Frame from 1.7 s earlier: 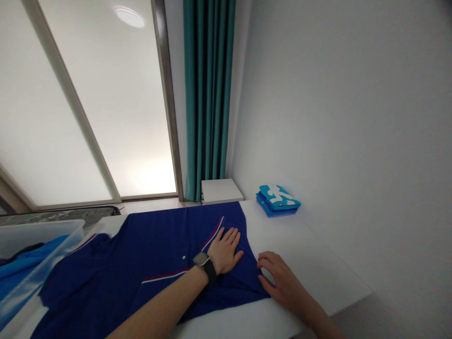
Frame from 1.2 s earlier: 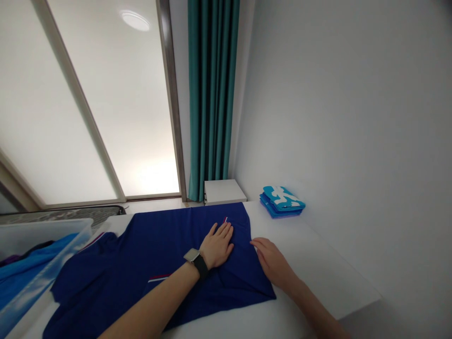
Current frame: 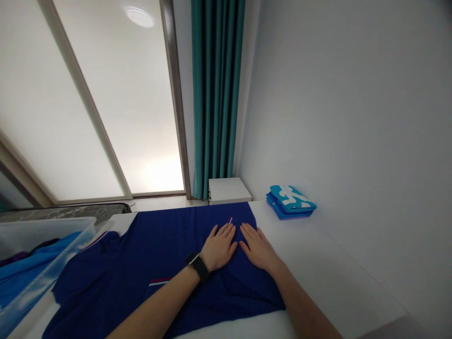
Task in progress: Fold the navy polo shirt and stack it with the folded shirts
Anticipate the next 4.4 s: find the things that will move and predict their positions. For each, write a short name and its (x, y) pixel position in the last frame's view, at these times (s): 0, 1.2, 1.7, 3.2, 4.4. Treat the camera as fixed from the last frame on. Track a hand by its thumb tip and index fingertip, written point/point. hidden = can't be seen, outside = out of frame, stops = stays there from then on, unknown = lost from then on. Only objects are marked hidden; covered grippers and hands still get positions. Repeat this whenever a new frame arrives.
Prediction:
left hand: (236, 242)/(237, 229) (220, 245)/(222, 229) (184, 259)/(188, 240) (186, 220)/(186, 212) (162, 245)/(160, 231)
right hand: (241, 242)/(240, 227) (240, 242)/(240, 227) (239, 244)/(237, 229) (198, 218)/(202, 208) (199, 236)/(204, 222)

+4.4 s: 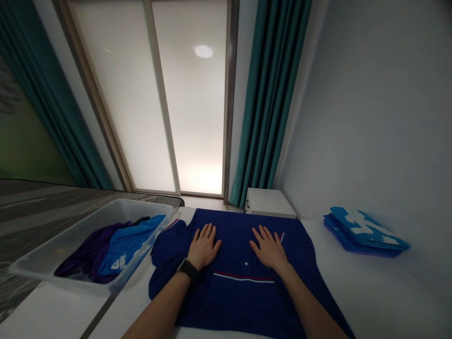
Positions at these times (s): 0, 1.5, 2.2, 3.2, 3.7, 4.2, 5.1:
left hand: (220, 241)/(216, 228) (155, 244)/(161, 236) (143, 244)/(152, 238) (176, 251)/(181, 251) (181, 260)/(182, 263) (183, 283)/(189, 265) (184, 229)/(191, 226)
right hand: (251, 241)/(254, 229) (187, 246)/(183, 239) (169, 239)/(161, 236) (208, 236)/(201, 240) (204, 247)/(213, 258) (219, 250)/(220, 255) (220, 253)/(213, 243)

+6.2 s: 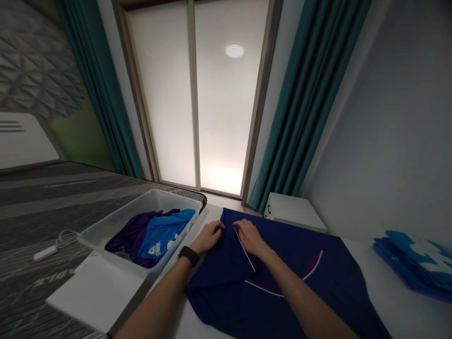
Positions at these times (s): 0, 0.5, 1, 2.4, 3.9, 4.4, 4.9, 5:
left hand: (219, 230)/(224, 231) (214, 230)/(217, 231) (213, 230)/(213, 230) (213, 232)/(215, 230) (210, 227)/(216, 223) (212, 225)/(216, 222) (213, 229)/(215, 224) (214, 233)/(215, 228)
right hand: (241, 231)/(232, 227) (227, 229)/(224, 221) (226, 232)/(224, 223) (220, 214)/(217, 215) (227, 219)/(225, 213) (231, 234)/(228, 217) (237, 236)/(234, 227) (237, 237)/(234, 227)

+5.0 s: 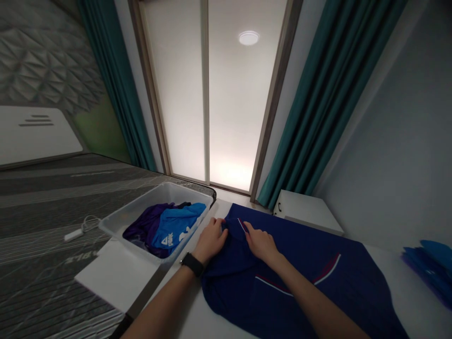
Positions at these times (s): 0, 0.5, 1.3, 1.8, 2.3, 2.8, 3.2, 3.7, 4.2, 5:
navy polo shirt: (292, 273) (295, 274) (294, 276) (294, 277) (294, 275) (299, 282) (300, 285) (296, 279) (293, 278) (293, 278)
left hand: (225, 229)/(226, 224) (202, 281)/(209, 271) (201, 286)/(209, 279) (205, 286)/(211, 282) (205, 287)/(210, 282) (216, 297)/(218, 284) (230, 307)/(236, 307) (204, 287)/(207, 278) (204, 285)/(206, 283) (205, 284)/(206, 284)
right hand: (248, 234)/(245, 224) (251, 228)/(246, 217) (258, 235)/(252, 220) (294, 236)/(283, 227) (270, 252)/(268, 251) (293, 294)/(280, 285) (247, 313)/(247, 305) (270, 261)/(268, 259) (268, 252)/(266, 254) (270, 255)/(267, 256)

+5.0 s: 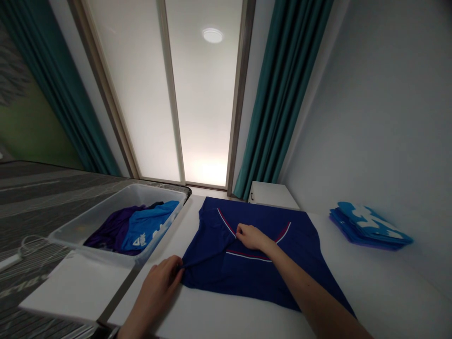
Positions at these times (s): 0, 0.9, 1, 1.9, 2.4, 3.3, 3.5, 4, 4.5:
left hand: (181, 270)/(182, 270) (179, 273)/(185, 272) (180, 273)/(185, 274) (181, 273)/(182, 274) (179, 274)/(181, 278) (175, 278)/(178, 284) (178, 275)/(181, 277) (179, 275)/(183, 272) (177, 274)/(180, 278)
right hand: (238, 234)/(236, 236) (244, 237)/(239, 231) (244, 238)/(239, 232) (250, 232)/(249, 238) (243, 235)/(243, 237) (240, 235)/(235, 230) (248, 228)/(242, 225) (250, 231)/(247, 235) (241, 234)/(242, 237)

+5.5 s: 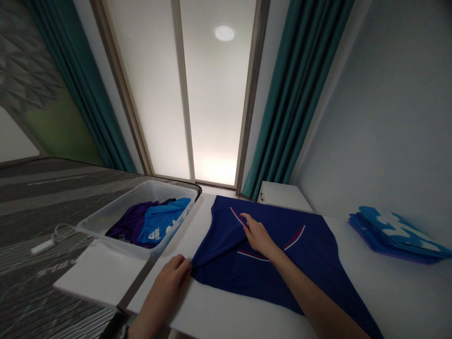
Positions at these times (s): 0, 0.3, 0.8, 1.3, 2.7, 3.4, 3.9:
left hand: (189, 269)/(190, 275) (188, 270)/(192, 274) (191, 270)/(194, 267) (187, 266)/(189, 269) (205, 285)/(214, 282) (203, 277)/(209, 282) (207, 275)/(212, 277)
right hand: (245, 227)/(240, 215) (249, 232)/(245, 219) (227, 261)/(219, 251) (215, 286)/(207, 285) (238, 279)/(228, 269) (226, 276)/(220, 273) (227, 279)/(223, 277)

